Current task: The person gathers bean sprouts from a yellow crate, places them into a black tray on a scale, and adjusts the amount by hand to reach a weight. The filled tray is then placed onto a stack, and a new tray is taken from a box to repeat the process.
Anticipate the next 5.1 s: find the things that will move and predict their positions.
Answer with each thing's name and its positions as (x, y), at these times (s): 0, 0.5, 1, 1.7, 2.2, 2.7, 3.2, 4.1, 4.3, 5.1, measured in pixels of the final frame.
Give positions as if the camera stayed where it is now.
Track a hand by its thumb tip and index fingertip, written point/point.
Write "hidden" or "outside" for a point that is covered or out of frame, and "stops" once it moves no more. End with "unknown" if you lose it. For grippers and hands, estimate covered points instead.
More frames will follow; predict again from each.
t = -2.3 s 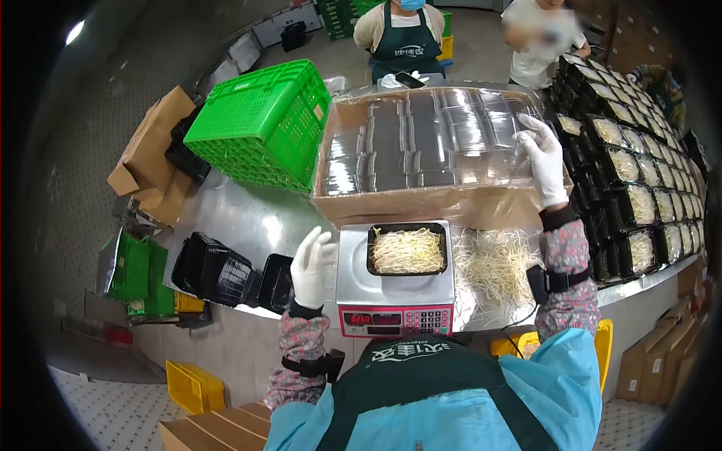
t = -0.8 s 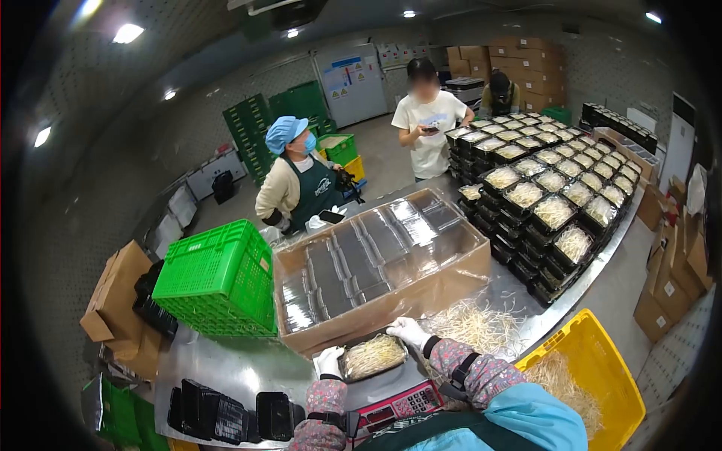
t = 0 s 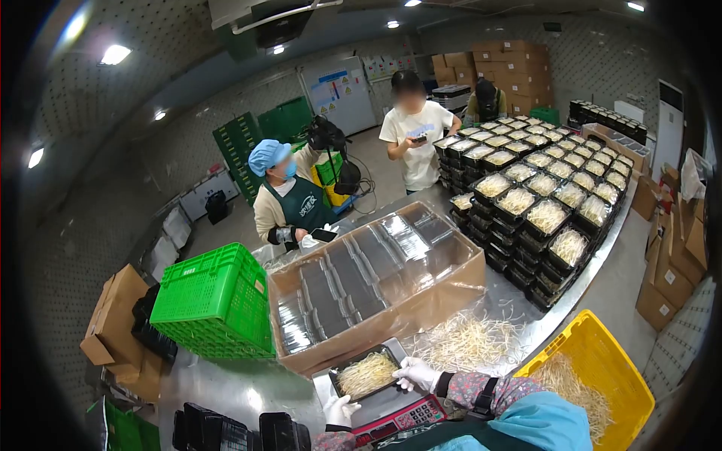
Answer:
black tray filled with bean sprouts: (368, 375) (360, 374) (364, 373) (355, 379) (444, 336) (571, 238) stops
clear plastic lid: (368, 373) (360, 372) (364, 371) (356, 377) (445, 334) (574, 235) (571, 232) (576, 235) stops
black plastic tray: (278, 433) (278, 433) (278, 433) (278, 433) hidden hidden hidden (276, 426) (278, 434) (400, 337)
left hand: (347, 397)/(343, 396) (388, 372)/(369, 347) (377, 370)/(367, 350) (335, 382)/(324, 369) (348, 370)/(343, 359) (381, 349)/(383, 338) (398, 343)/(400, 334) (272, 416)/(249, 412) (292, 441)/(291, 444) (401, 361)/(399, 351)
right hand: (393, 374)/(402, 369) (360, 359)/(362, 341) (359, 353)/(361, 340) (337, 369)/(342, 359) (459, 322)/(458, 317) (583, 238)/(584, 242) (567, 232)/(575, 219) (508, 295)/(512, 275) (455, 323)/(453, 301) (450, 387)/(460, 369)

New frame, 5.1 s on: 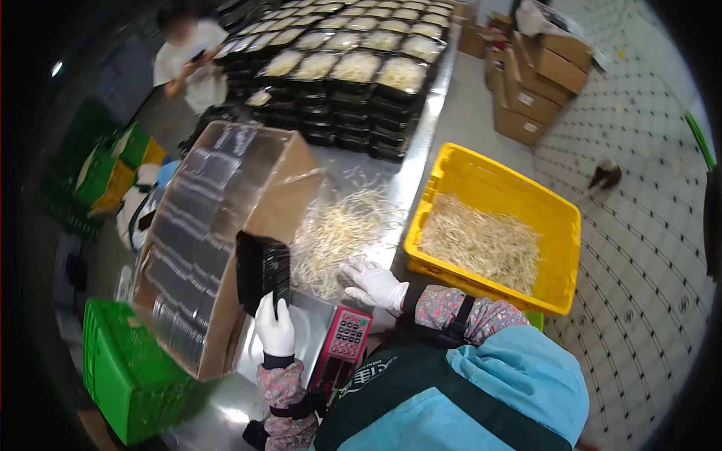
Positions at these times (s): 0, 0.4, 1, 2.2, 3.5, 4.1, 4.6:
black plastic tray: (263, 274) (341, 217) (337, 222) stops
left hand: (279, 302)/(270, 292) (354, 238)/(352, 221) (436, 224)/(428, 204) (452, 228)/(438, 224) (451, 233)/(444, 234) (455, 235)/(444, 232) (449, 229)/(440, 230)
right hand: (349, 292)/(345, 267) (496, 254)/(496, 238) (455, 241)/(467, 212) (501, 226)/(505, 218) (496, 231)/(498, 229) (473, 237)/(479, 234) (482, 229)/(486, 235)

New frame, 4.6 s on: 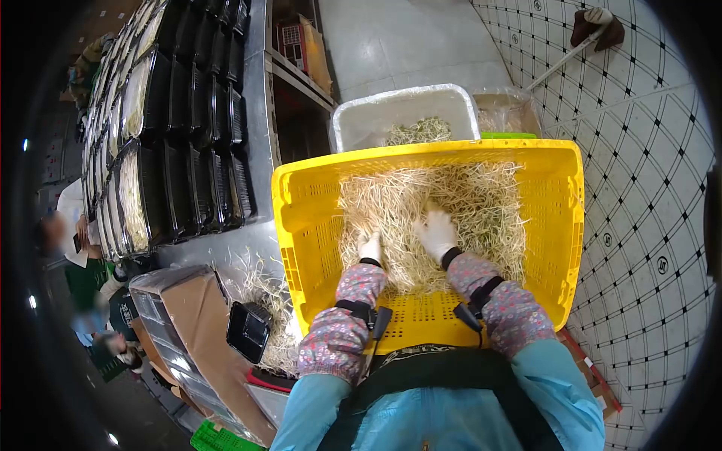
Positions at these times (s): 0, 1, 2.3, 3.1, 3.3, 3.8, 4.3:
handful of bean sprouts: hidden hidden (404, 239) (400, 244) (394, 245) (382, 259) (383, 241)
left hand: (376, 227)/(369, 226) (397, 290)/(382, 245) (394, 263)/(391, 206) (377, 269)/(383, 249) (379, 264)/(377, 233) (280, 326)/(273, 312) (244, 367)/(235, 371)
right hand: (415, 221)/(428, 218) (422, 286)/(413, 241) (423, 256)/(405, 204) (443, 205)/(442, 199) (416, 240)/(409, 207) (385, 293)/(377, 243) (397, 257)/(382, 219)

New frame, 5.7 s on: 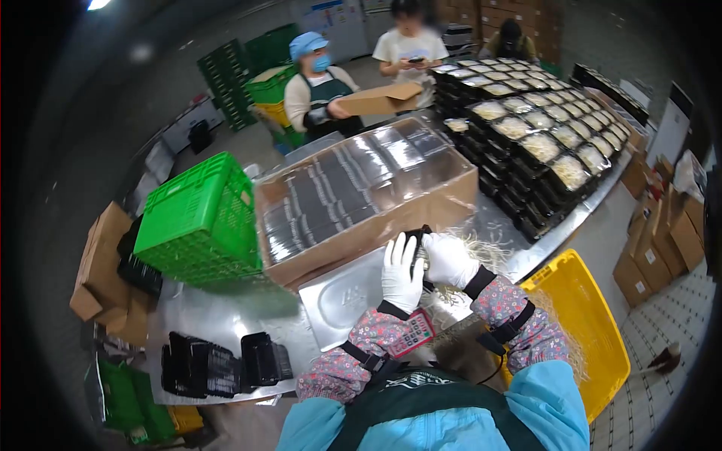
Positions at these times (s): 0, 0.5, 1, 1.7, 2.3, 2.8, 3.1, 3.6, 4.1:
black plastic tray: (415, 255) (366, 283) stops
handful of bean sprouts: (435, 254) (368, 278) (369, 281) (369, 280) (363, 282) (363, 282) (367, 281) (362, 282) (368, 276)
left hand: (421, 262)/(413, 239) (350, 289)/(333, 269) (358, 287)/(348, 269) (357, 290)/(340, 271) (312, 309)/(293, 294) (354, 290)/(345, 274) (354, 292)/(344, 275) (324, 306)/(296, 285) (379, 290)/(357, 267)
right hand: (428, 263)/(428, 246) (353, 298)/(342, 279) (397, 288)/(393, 268) (424, 242)/(425, 237) (420, 263)/(418, 224) (367, 281)/(366, 276) (394, 246)/(395, 244) (422, 253)/(420, 220) (395, 274)/(386, 260)

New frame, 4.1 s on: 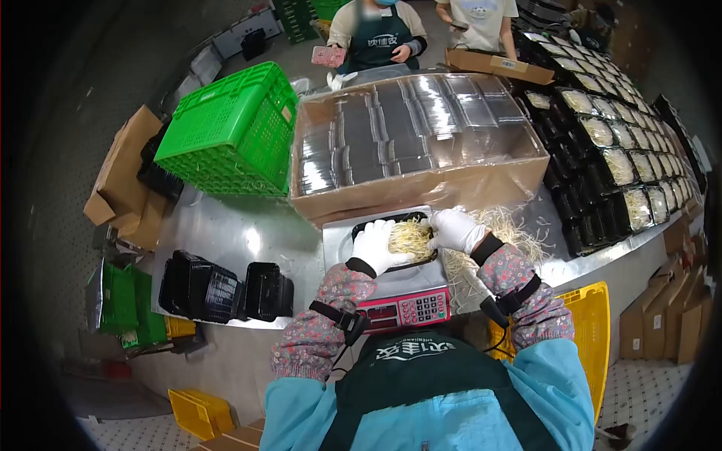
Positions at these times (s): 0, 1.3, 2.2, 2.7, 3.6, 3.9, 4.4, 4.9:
handful of bean sprouts: (403, 239) (397, 240) (397, 245) (397, 245) (394, 246) (396, 248) (387, 254) hidden
clear plastic lid: (411, 156) (411, 156) (413, 160) (396, 230) (393, 244) (396, 245) (386, 251) (384, 245)
left hand: (410, 258)/(393, 224) (406, 250)/(400, 228) (339, 266)/(335, 250) (356, 248)/(343, 225) (355, 241)/(354, 233) (362, 265)/(363, 261) (347, 265)/(336, 257) (404, 247)/(397, 218)
right hand: (433, 247)/(428, 228) (386, 247)/(404, 217) (426, 161)/(429, 159) (441, 229)/(436, 201) (411, 215)/(415, 219) (424, 250)/(437, 242) (418, 265)/(430, 273) (377, 234)/(381, 214)

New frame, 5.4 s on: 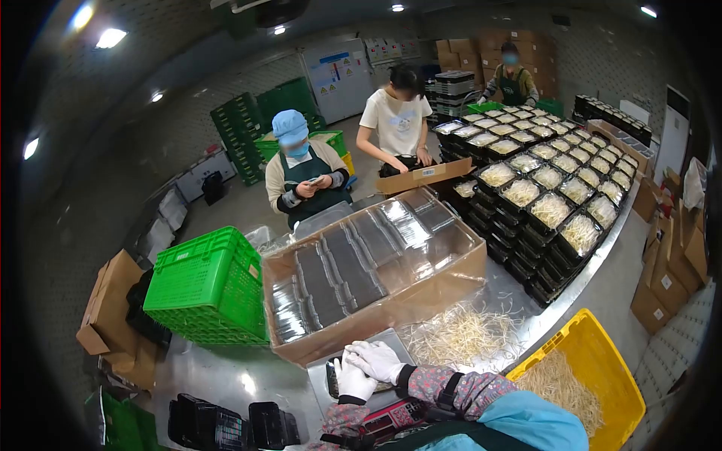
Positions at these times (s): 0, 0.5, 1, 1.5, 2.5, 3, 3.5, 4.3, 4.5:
left hand: (376, 370)/(365, 347) (378, 370)/(367, 347) (377, 363)/(367, 349) (376, 361)/(369, 349) (376, 360)/(368, 348) (375, 361)/(369, 343) (380, 362)/(368, 342) (520, 273)/(514, 253) (530, 260)/(512, 266)
right hand: (351, 361)/(351, 348) (349, 361)/(351, 348) (351, 353)/(351, 343) (352, 352)/(351, 346) (352, 351)/(352, 347) (353, 349)/(352, 341) (454, 282)/(460, 279) (536, 285)/(536, 292) (539, 289)/(542, 297)

